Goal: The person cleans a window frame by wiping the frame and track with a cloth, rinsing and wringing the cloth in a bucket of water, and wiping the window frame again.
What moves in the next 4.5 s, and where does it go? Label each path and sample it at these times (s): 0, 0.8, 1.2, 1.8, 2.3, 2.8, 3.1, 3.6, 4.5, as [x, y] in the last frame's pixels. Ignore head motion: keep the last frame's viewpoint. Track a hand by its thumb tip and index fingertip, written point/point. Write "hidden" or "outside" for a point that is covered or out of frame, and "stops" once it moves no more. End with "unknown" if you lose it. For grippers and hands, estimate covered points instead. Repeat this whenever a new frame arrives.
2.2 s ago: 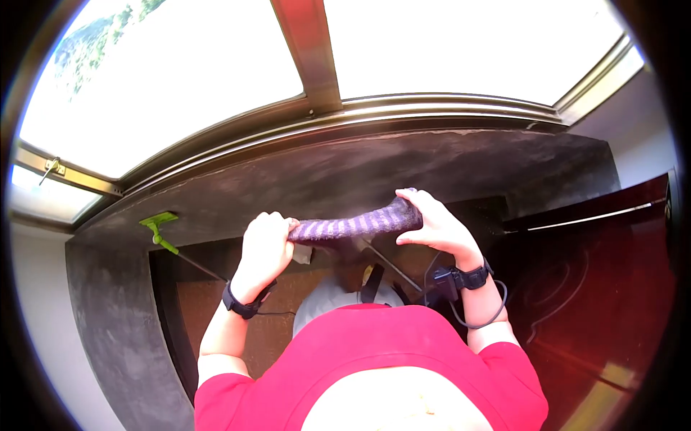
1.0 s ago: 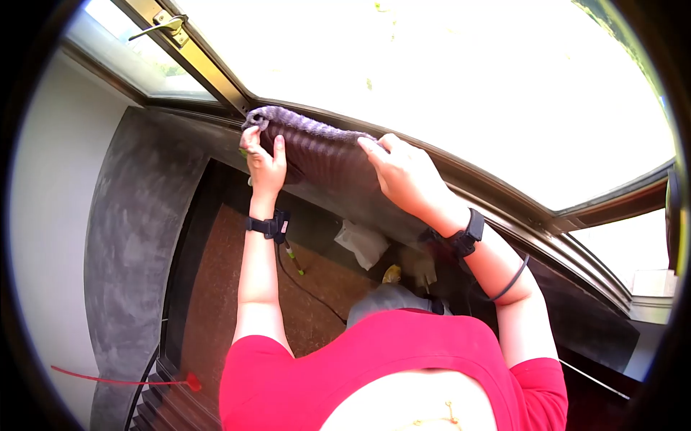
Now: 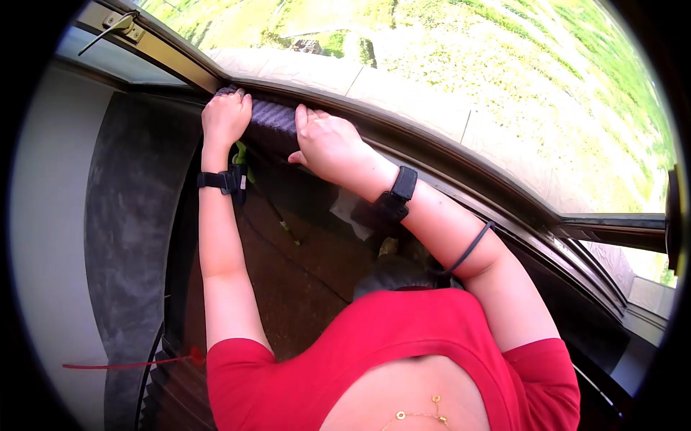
purple striped cloth: [272, 119] [448, 196] [408, 174] [285, 125] [296, 127] [305, 130] [371, 156] [513, 231] [552, 260]
left hand: [247, 94]/[239, 98] [425, 163]/[404, 143] [379, 152]/[358, 132] [236, 95]/[234, 95] [240, 96]/[230, 104] [267, 102]/[258, 109] [351, 125]/[335, 138] [510, 207]/[495, 215] [550, 247]/[545, 236]
right hand: [288, 158]/[304, 109] [481, 234]/[493, 190] [460, 227]/[461, 186] [342, 183]/[322, 142] [350, 194]/[333, 163] [432, 267]/[426, 247] [466, 274]/[460, 253] [538, 293]/[538, 283] [562, 280]/[563, 263]

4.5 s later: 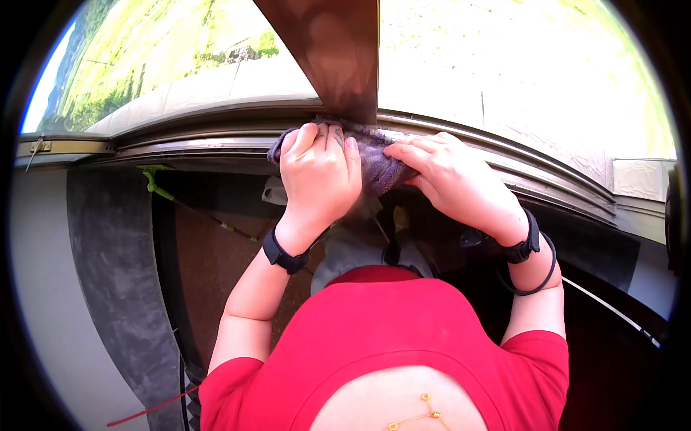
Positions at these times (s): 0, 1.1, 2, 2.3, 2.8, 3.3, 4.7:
purple striped cloth: [367, 156] [366, 154] [494, 167] [458, 157] [400, 146] [296, 143] [431, 153]
left hand: [350, 142]/[340, 133] [332, 159]/[323, 131] [491, 191]/[473, 153] [457, 189]/[419, 142] [381, 174]/[371, 144] [245, 171]/[240, 157] [406, 179]/[416, 155]
right hand: [414, 178]/[394, 154] [427, 169]/[396, 147] [509, 195]/[506, 158] [496, 195]/[482, 153] [431, 185]/[414, 146] [329, 180]/[308, 134] [454, 183]/[443, 145]

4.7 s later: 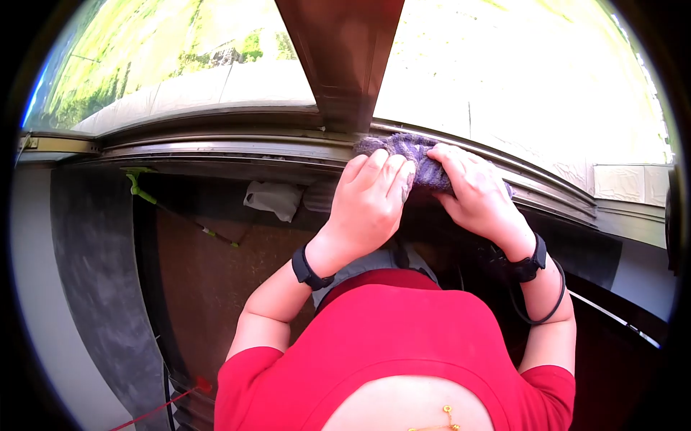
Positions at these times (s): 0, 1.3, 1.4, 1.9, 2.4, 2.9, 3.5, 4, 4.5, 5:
purple striped cloth: [421, 162] [366, 157] [363, 156] [443, 171] [381, 160] [407, 163] [473, 181] [527, 194] [572, 211] [552, 203]
left hand: [397, 186]/[407, 163] [320, 164]/[299, 137] [319, 159]/[295, 133] [411, 182]/[387, 152] [306, 175]/[317, 154] [330, 181]/[351, 157] [415, 193]/[428, 162] [490, 207]/[502, 183] [552, 218]/[561, 207] [519, 210]/[532, 196]
right hand: [442, 190]/[432, 154] [384, 179]/[362, 146] [378, 181]/[356, 148] [458, 184]/[453, 156] [404, 182]/[390, 152] [425, 183]/[416, 152] [461, 201]/[471, 161] [515, 214]/[530, 183] [565, 227]/[576, 200] [543, 224]/[553, 193]

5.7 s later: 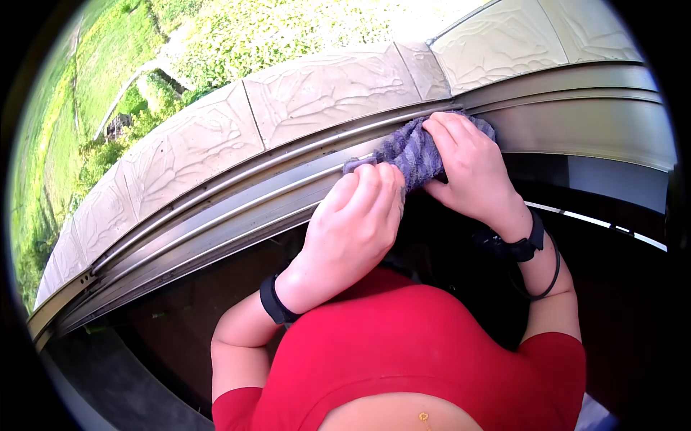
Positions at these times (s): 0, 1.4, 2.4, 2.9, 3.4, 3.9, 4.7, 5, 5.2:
purple striped cloth: [419, 151] [312, 197] [311, 196] [244, 217] [240, 212] [279, 199] [177, 232] [165, 239] [213, 224]
left hand: [377, 198]/[385, 170] [197, 265]/[195, 273] [260, 267]/[259, 225] [223, 267]/[197, 228] [178, 268]/[173, 251] [265, 270]/[273, 262] [163, 301]/[157, 298] [136, 315]/[131, 319] [162, 293]/[157, 290]
right hand: [430, 177]/[426, 126] [466, 147]/[462, 134] [370, 225]/[356, 154] [311, 230]/[281, 176] [324, 172]/[316, 149] [321, 233]/[312, 165] [196, 271]/[170, 245] [185, 271]/[169, 244] [256, 249]/[237, 202]

